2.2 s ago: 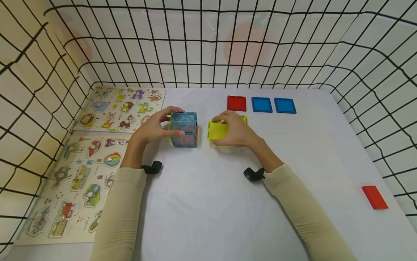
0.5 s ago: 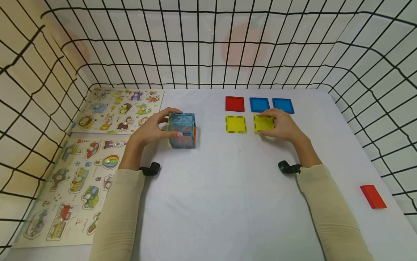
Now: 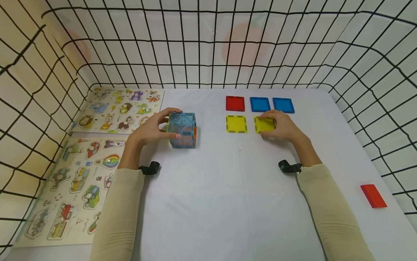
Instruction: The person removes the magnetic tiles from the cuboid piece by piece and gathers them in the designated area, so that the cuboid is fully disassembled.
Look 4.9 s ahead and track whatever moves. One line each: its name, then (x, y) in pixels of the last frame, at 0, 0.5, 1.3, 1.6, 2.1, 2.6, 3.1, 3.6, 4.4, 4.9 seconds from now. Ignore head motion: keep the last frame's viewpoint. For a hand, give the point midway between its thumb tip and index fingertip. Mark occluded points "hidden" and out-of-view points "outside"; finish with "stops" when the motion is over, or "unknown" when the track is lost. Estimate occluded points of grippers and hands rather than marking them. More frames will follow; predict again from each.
light blue square magnetic tile: (182, 122) (185, 122) (191, 122) (191, 122) (191, 122) (191, 122) (191, 123) (194, 123) (214, 120) (239, 120)
light blue square magnetic tile: (182, 141) (186, 140) (191, 140) stops
orange square magnetic tile: (186, 136) (189, 135) (193, 136) (194, 136) hidden hidden hidden hidden (194, 135) (194, 135)
yellow square magnetic tile: (169, 129) (172, 129) (178, 129) stops
right hand: (262, 126) (258, 117) (216, 119) (211, 121) (202, 122) (200, 124) (201, 124) (204, 123) (221, 121) (247, 120)

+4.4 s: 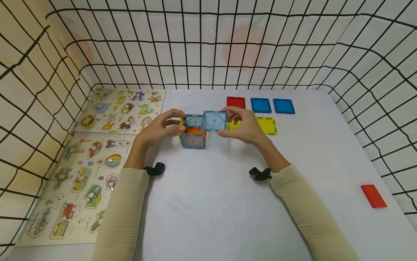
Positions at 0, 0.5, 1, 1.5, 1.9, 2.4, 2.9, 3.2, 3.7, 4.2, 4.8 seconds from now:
light blue square magnetic tile: (215, 120) (240, 120) (266, 120) (285, 120) (291, 122) (294, 125) stops
right hand: (223, 121) (248, 121) (272, 120) (292, 121) (298, 123) (300, 125) (299, 126) (293, 116) (252, 117) (222, 124) (210, 130)

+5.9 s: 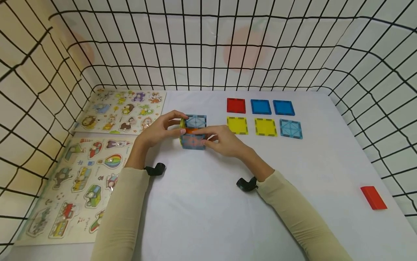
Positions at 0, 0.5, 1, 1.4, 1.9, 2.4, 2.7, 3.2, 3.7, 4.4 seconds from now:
light blue square magnetic tile: (194, 141) (199, 140) (211, 134) (226, 133) (238, 137) (240, 145) (238, 147) stops
left hand: (189, 124) (190, 125) (191, 126) (191, 127) (188, 127) (188, 127) (188, 127) (188, 128) (189, 130) (189, 134)
right hand: (201, 138) (207, 136) (221, 130) (237, 128) (247, 131) (245, 141) (243, 149) (244, 148) (234, 131) (213, 122)

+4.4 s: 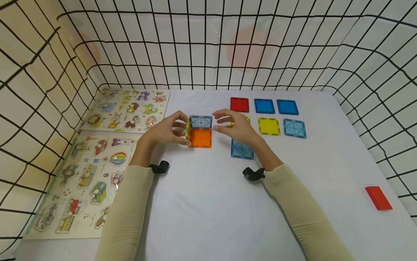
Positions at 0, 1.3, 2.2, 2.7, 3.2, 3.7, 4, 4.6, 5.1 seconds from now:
light blue square magnetic tile: (201, 122) (203, 121) (214, 120) (231, 123) (252, 127) (265, 133) (271, 138) (276, 144) (274, 149)
right hand: (217, 121) (208, 119) (222, 115) (239, 118) (260, 122) (273, 126) (279, 131) (280, 141) (277, 150)

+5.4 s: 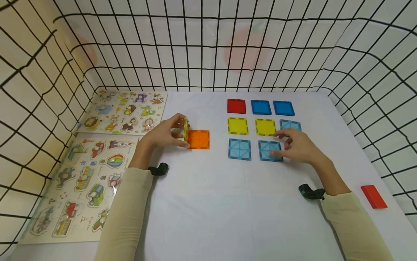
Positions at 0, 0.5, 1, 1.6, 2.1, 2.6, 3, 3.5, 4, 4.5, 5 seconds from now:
orange square magnetic tile: (199, 139) (199, 139) (199, 139) (199, 139) (198, 139) (198, 140) (200, 140) (210, 135) (237, 135) (259, 135) (279, 138)
right hand: (275, 144) (255, 130) (225, 132) (211, 133) (203, 137) (200, 140) (202, 142) (211, 137) (238, 136) (260, 136) (279, 139)

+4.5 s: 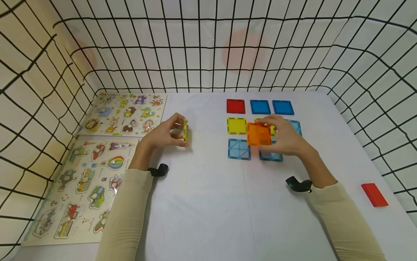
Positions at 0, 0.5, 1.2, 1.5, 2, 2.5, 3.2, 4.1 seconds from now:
orange square magnetic tile: (259, 134) (278, 137) (293, 142) (295, 147) (296, 150) stops
yellow square magnetic tile: (185, 132) (185, 131) (185, 131) (185, 131) (185, 131) (189, 129) (212, 136) (240, 172)
left hand: (190, 134) (190, 134) (190, 134) (190, 134) (190, 134) (195, 131) (220, 138) (247, 174)
right hand: (259, 135) (278, 139) (293, 144) (295, 147) (295, 151) stops

